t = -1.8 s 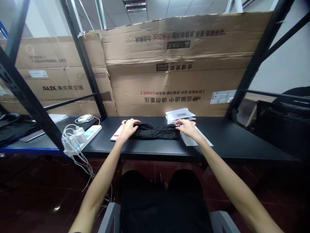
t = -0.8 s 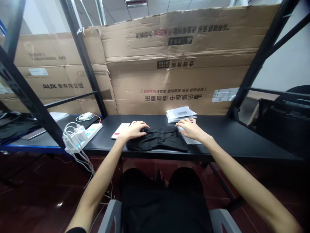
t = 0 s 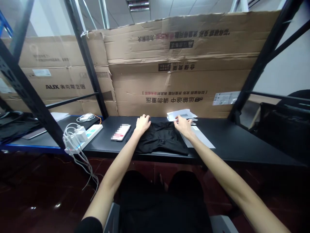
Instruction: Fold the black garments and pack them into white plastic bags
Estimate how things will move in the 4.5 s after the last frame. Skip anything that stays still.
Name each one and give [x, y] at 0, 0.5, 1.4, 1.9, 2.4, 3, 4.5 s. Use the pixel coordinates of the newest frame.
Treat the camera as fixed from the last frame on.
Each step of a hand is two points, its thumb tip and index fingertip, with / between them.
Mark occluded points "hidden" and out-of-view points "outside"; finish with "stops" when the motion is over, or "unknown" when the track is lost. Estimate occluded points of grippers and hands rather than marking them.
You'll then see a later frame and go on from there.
white plastic bag: [181, 115] [181, 115] [180, 115] [177, 116] [163, 116] [156, 126] [158, 123]
left hand: [150, 121]/[150, 119] [155, 133]/[154, 128] [155, 132]/[153, 128] [154, 133]/[153, 128] [153, 125]/[154, 120] [157, 128]/[157, 129] [152, 123]/[152, 124]
right hand: [175, 121]/[175, 120] [164, 132]/[166, 128] [187, 114]/[193, 114] [182, 114]/[184, 116] [171, 119]/[171, 118] [162, 124]/[165, 129] [169, 120]/[168, 120]

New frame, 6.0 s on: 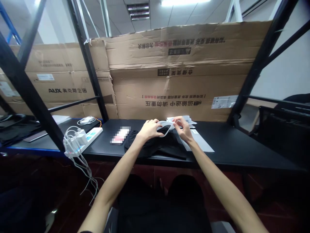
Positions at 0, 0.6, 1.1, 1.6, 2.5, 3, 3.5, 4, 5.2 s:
white plastic bag: [165, 126] [168, 127] [168, 131] [176, 129] [189, 139] [192, 140] stops
black garment: hidden hidden [158, 135] [158, 131] [152, 140] [154, 139] [159, 131] [161, 131] [163, 136]
left hand: [163, 135]/[162, 128] [157, 129]/[162, 127] [155, 129]/[162, 128] [150, 129]/[159, 124] [145, 139]/[151, 135] [147, 139]/[154, 134] [154, 135]/[158, 126] unknown
right hand: [173, 123]/[174, 123] [180, 117]/[177, 121] [169, 126]/[165, 127] [182, 126]/[179, 127] [184, 140]/[185, 139] [174, 135]/[173, 136] [162, 129]/[160, 130] [170, 131]/[166, 130] [171, 133]/[170, 132]

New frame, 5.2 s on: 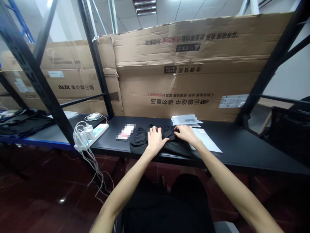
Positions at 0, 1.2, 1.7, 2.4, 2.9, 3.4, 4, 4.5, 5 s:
black garment: [168, 134] [161, 134] [161, 135] [160, 142] [164, 142] stops
left hand: [167, 137]/[161, 130] [139, 130]/[139, 127] [140, 130]/[142, 128] [130, 147]/[136, 147] [153, 136]/[156, 133] [154, 124]/[153, 126] [161, 133]/[159, 129] stops
right hand: [176, 132]/[175, 130] [182, 131]/[180, 129] [185, 134]/[181, 132] [190, 149]/[187, 150] [184, 137]/[181, 134] [180, 124]/[179, 123] [166, 134]/[169, 128] stops

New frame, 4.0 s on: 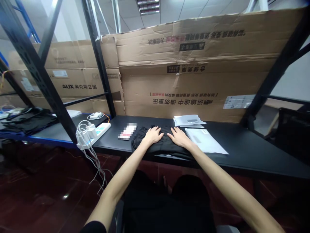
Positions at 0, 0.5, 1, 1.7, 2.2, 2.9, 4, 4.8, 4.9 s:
white plastic bag: [187, 119] [187, 119] [187, 119] [185, 120] [186, 120] [164, 121] [163, 126] [166, 124] [167, 123]
left hand: [163, 133]/[161, 129] [163, 134]/[161, 129] [163, 134]/[161, 129] [162, 133]/[162, 129] [161, 133]/[162, 130] [160, 126]/[162, 121] [164, 128]/[165, 126] [160, 124]/[161, 123] [156, 122]/[157, 121]
right hand: [168, 134]/[171, 128] [167, 134]/[171, 129] [168, 134]/[171, 129] [191, 124]/[187, 118] [193, 121]/[190, 118] [171, 125]/[168, 123] [169, 128]/[170, 128] [175, 123]/[174, 123] [179, 120]/[178, 121]

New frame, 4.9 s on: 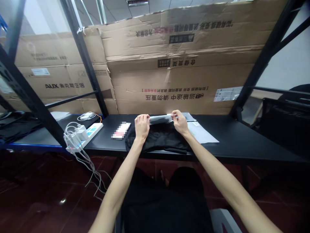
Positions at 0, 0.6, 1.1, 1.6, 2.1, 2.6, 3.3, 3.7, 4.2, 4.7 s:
white plastic bag: [160, 119] [162, 119] [160, 121] [161, 124] [162, 128] [165, 129] [183, 122] [198, 131] [195, 132] [197, 132]
black garment: hidden hidden hidden hidden hidden [154, 132] [162, 125] [160, 126] [160, 126] [157, 121]
left hand: [149, 119]/[150, 118] [148, 119]/[151, 117] [150, 122]/[154, 121] [157, 127]/[158, 121] [154, 130]/[158, 128] [156, 125]/[159, 125] [151, 125]/[159, 121] [152, 124]/[157, 121] [154, 126]/[157, 123] [150, 123]/[152, 119]
right hand: [172, 116]/[171, 116] [175, 114]/[175, 115] [170, 119]/[169, 119] [169, 124]/[167, 124] [167, 125]/[167, 126] [165, 121]/[164, 126] [189, 115]/[190, 116] [204, 124]/[205, 125] [188, 127]/[187, 125] [162, 124]/[162, 127]

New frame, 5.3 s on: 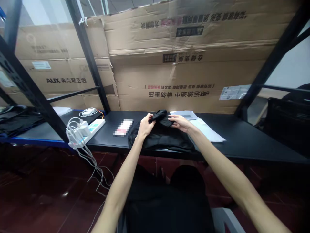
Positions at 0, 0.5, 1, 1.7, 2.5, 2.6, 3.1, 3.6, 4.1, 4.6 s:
black garment: [162, 118] [163, 119] [165, 127] [167, 127] [162, 129] [163, 129] [162, 134] [162, 137] [165, 136] [165, 134]
left hand: [154, 120]/[154, 118] [151, 118]/[146, 113] [155, 126]/[150, 120] [153, 122]/[154, 119] [141, 124]/[143, 122] [141, 123]/[143, 121] [136, 127]/[139, 127] [133, 137]/[133, 139] [144, 130]/[147, 129] [153, 123]/[154, 123]
right hand: [167, 119]/[168, 117] [177, 118]/[176, 114] [180, 128]/[180, 125] [180, 127]/[180, 124] [185, 126]/[184, 124] [186, 126]/[184, 123] [193, 136]/[190, 135] [197, 148]/[194, 148] [191, 136]/[187, 134] [185, 124]/[183, 125]

